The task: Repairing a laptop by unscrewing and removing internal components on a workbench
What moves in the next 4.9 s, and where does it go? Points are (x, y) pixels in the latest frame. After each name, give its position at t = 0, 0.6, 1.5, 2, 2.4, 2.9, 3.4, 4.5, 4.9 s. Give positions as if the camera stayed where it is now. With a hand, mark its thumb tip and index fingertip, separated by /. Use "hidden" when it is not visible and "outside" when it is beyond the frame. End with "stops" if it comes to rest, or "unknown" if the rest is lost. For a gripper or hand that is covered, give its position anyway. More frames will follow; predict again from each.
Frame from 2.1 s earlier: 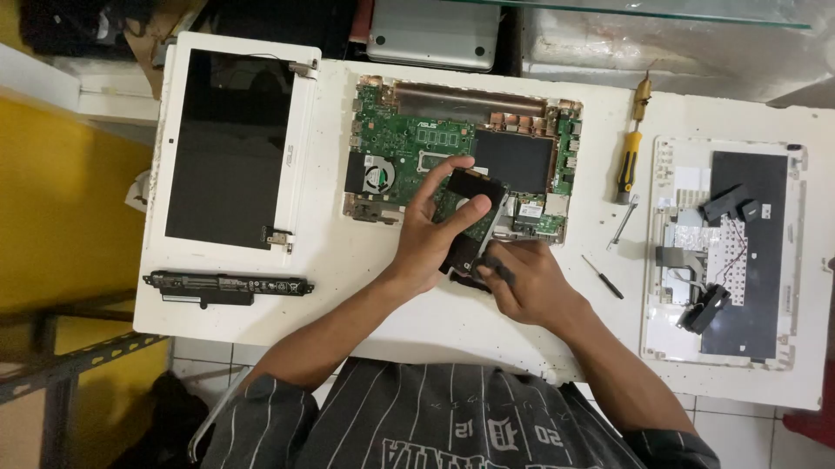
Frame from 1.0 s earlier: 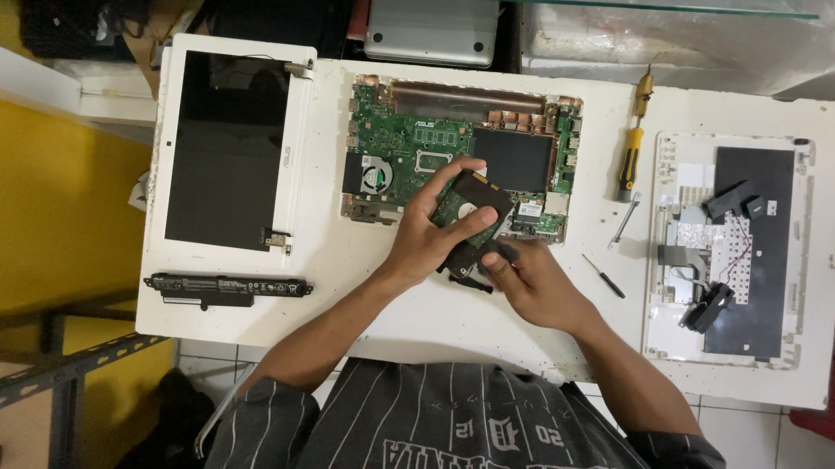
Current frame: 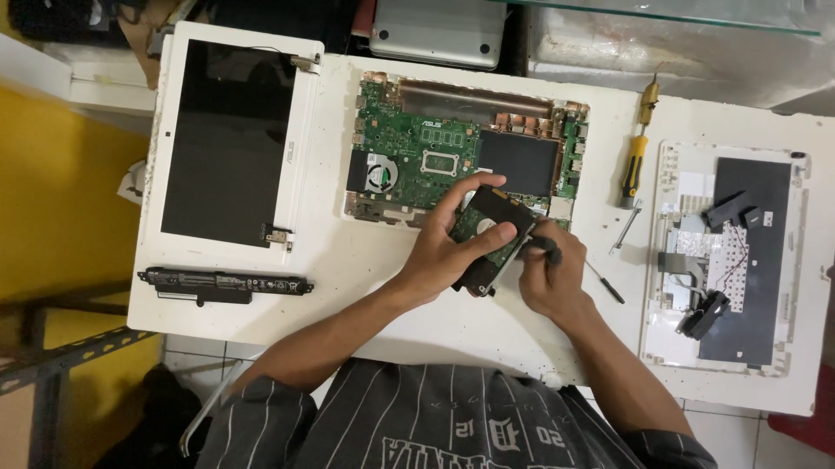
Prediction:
black laptop hard drive: (491, 240) (482, 241) (472, 234) (469, 233) (467, 225) (476, 233) (485, 239) stops
small dark gray cleaning pad: (545, 249) (536, 241) (511, 262) (503, 271) (501, 267) (510, 260) (540, 239) (534, 248) (531, 243)
left hand: (509, 231)/(498, 177) (501, 238)/(491, 179) (492, 220)/(468, 162) (486, 217)/(459, 155) (486, 199)/(464, 155) (502, 218)/(478, 165) (512, 227)/(494, 178) (509, 232)/(494, 181) (505, 224)/(489, 177)
right hand: (539, 249)/(526, 253) (543, 234)/(529, 275) (495, 261)/(507, 302) (491, 270)/(522, 316) (486, 264)/(498, 280) (498, 259)/(512, 301) (527, 240)/(529, 251) (524, 244)/(521, 290) (523, 243)/(520, 292)

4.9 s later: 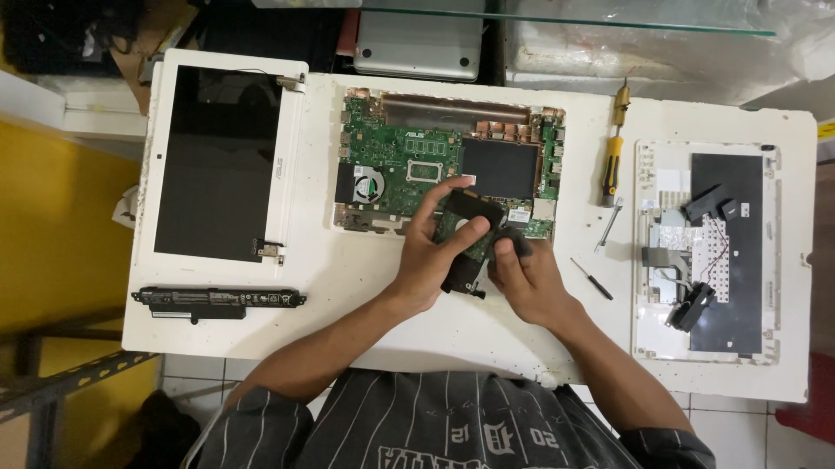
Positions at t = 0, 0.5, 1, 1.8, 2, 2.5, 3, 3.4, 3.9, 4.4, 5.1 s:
black laptop hard drive: (465, 242) (453, 238) (444, 226) (464, 239) (467, 238) (483, 242) (486, 238) (483, 239) (471, 212) (452, 220) (448, 222)
small dark gray cleaning pad: (513, 242) (488, 273) (487, 259) (513, 237) (517, 234) (531, 235) (561, 208) (532, 242) (530, 228) (505, 242) (500, 240)
left hand: (485, 224)/(468, 180) (462, 222)/(429, 168) (455, 205)/(427, 164) (486, 221)/(470, 177) (489, 223)/(471, 178) (486, 224)/(497, 194) (481, 226)/(503, 212) (476, 228)/(502, 224) (478, 204)/(477, 231) (450, 185)/(448, 202) (451, 196)/(445, 206)
right hand: (504, 242)/(506, 291) (477, 267)/(519, 312) (472, 262)/(488, 287) (508, 231)/(506, 268) (508, 234)/(504, 256) (518, 235)/(523, 242) (558, 197)/(540, 217) (501, 237)/(497, 256) (516, 219)/(495, 201) (488, 240)/(487, 261) (482, 237)/(482, 246)

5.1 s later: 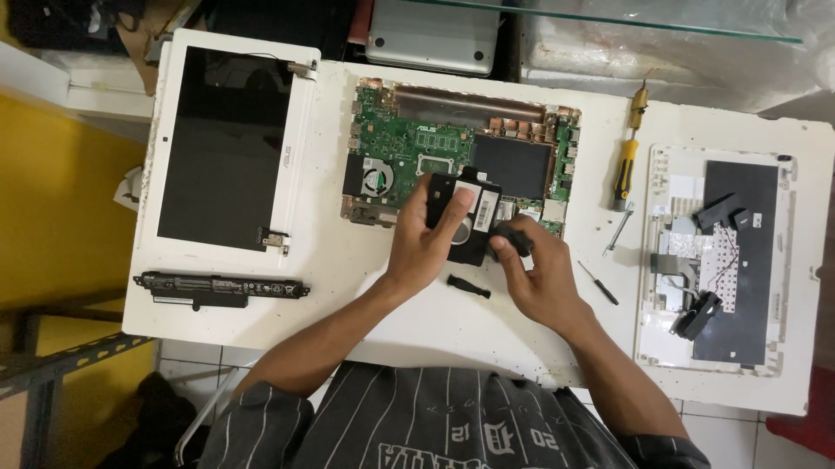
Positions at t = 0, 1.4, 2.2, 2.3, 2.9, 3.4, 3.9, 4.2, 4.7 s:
black laptop hard drive: (462, 220) (459, 224) (469, 236) (467, 232) (451, 216) (462, 228) (474, 242) (468, 232) (458, 224)
small dark gray cleaning pad: (513, 241) (513, 244) (534, 231) (527, 235) (506, 244) (521, 235) (546, 228) (527, 234) (509, 247)
left hand: (467, 195)/(459, 203) (464, 198)/(453, 208) (478, 212)/(467, 221) (475, 207)/(461, 219) (452, 187)/(445, 201) (470, 209)/(459, 214) (486, 210)/(477, 216) (475, 210)/(463, 220) (461, 197)/(453, 212)
right hand: (494, 237)/(494, 247) (500, 236)/(503, 240) (520, 226)/(529, 243) (512, 231)/(520, 248) (491, 242)/(502, 253) (508, 231)/(512, 244) (532, 219)/(535, 236) (510, 229)/(520, 243) (491, 248)/(505, 255)

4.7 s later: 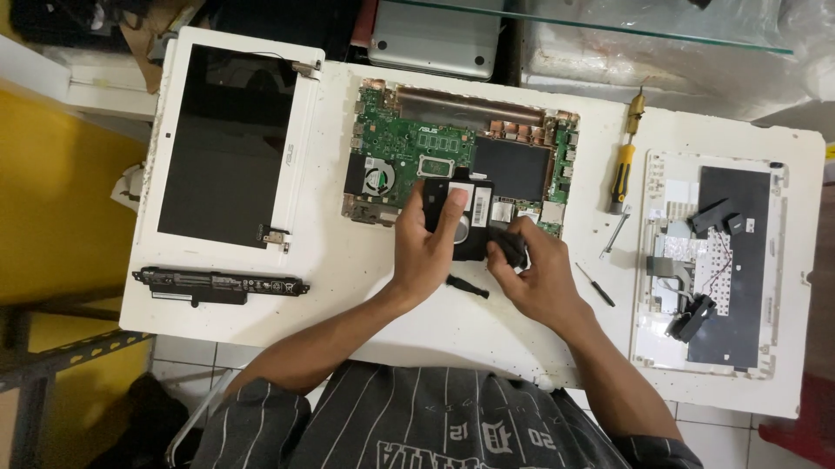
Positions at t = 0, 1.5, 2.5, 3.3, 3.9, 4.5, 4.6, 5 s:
black laptop hard drive: (458, 220) (454, 217) (478, 236) (462, 221) (460, 220) (474, 234) (467, 226) (464, 221)
small dark gray cleaning pad: (508, 245) (509, 245) (543, 228) (513, 237) (511, 240) (534, 230) (518, 239) (514, 239)
left hand: (461, 193)/(453, 209) (458, 191)/(454, 204) (492, 214)/(479, 224) (468, 194)/(458, 208) (467, 195)/(459, 211) (485, 210)/(474, 222) (475, 200)/(463, 215) (472, 194)/(463, 215)
right hand: (489, 245)/(504, 252) (493, 242)/(505, 250) (530, 220)/(536, 235) (497, 235)/(509, 244) (495, 239)/(507, 248) (519, 226)/(528, 241) (500, 235)/(512, 244) (498, 235)/(508, 246)

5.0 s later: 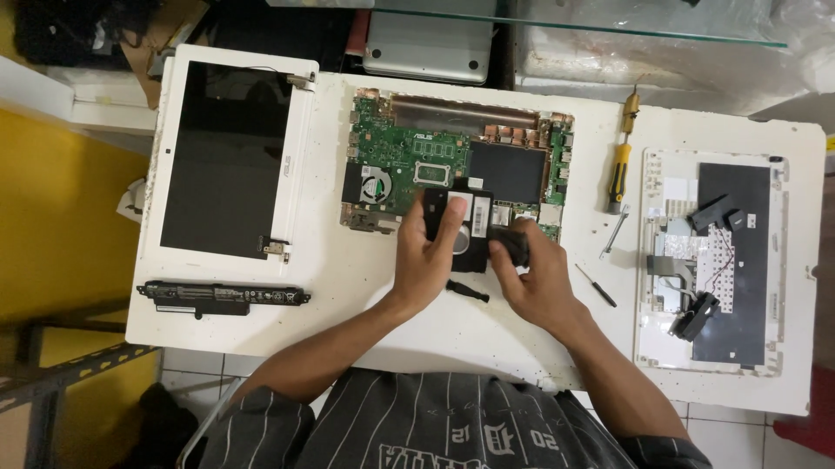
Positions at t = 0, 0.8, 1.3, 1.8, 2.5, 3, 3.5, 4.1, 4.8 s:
black laptop hard drive: (458, 229) (449, 225) (472, 245) (448, 225) (471, 245) (451, 233) (468, 246) (465, 241) (454, 231)
small dark gray cleaning pad: (510, 245) (502, 249) (536, 233) (502, 250) (536, 232) (508, 247) (533, 237) (524, 241) (508, 245)
left hand: (465, 203)/(457, 224) (452, 199)/(445, 215) (480, 226)/(468, 235) (453, 199)/(448, 214) (480, 226)/(467, 239) (453, 206)/(446, 218) (482, 222)/(469, 231) (471, 218)/(464, 227) (458, 206)/(451, 218)
right hand: (494, 242)/(504, 252) (484, 249)/(495, 254) (526, 226)/(531, 237) (485, 251)/(499, 257) (529, 224)/(528, 237) (493, 242)/(503, 253) (525, 228)/(527, 241) (511, 234)/(516, 245) (497, 241)/(503, 251)

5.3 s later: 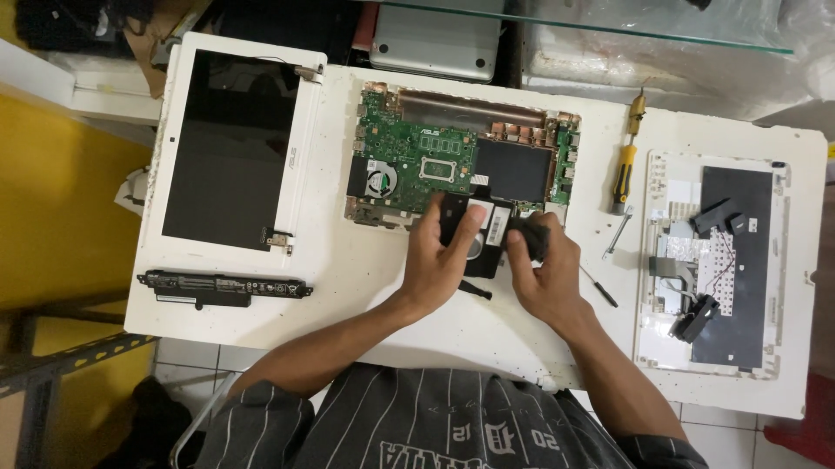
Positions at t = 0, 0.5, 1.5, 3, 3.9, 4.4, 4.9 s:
black laptop hard drive: (472, 234) (475, 239) (480, 242) (441, 210) (472, 245) (447, 218) (467, 236)
small dark gray cleaning pad: (530, 237) (534, 235) (544, 231) (506, 244) (531, 224) (499, 249) (528, 228)
left hand: (482, 210)/(471, 224) (485, 212)/(475, 224) (494, 213)/(484, 224) (436, 173)/(430, 195) (497, 216)/(478, 215) (463, 188)/(446, 195) (490, 216)/(473, 209)
right hand: (517, 230)/(524, 243) (523, 228)/(527, 240) (536, 223)/(534, 237) (492, 245)/(498, 252) (523, 227)/(522, 222) (479, 258)/(485, 246) (515, 231)/(514, 224)

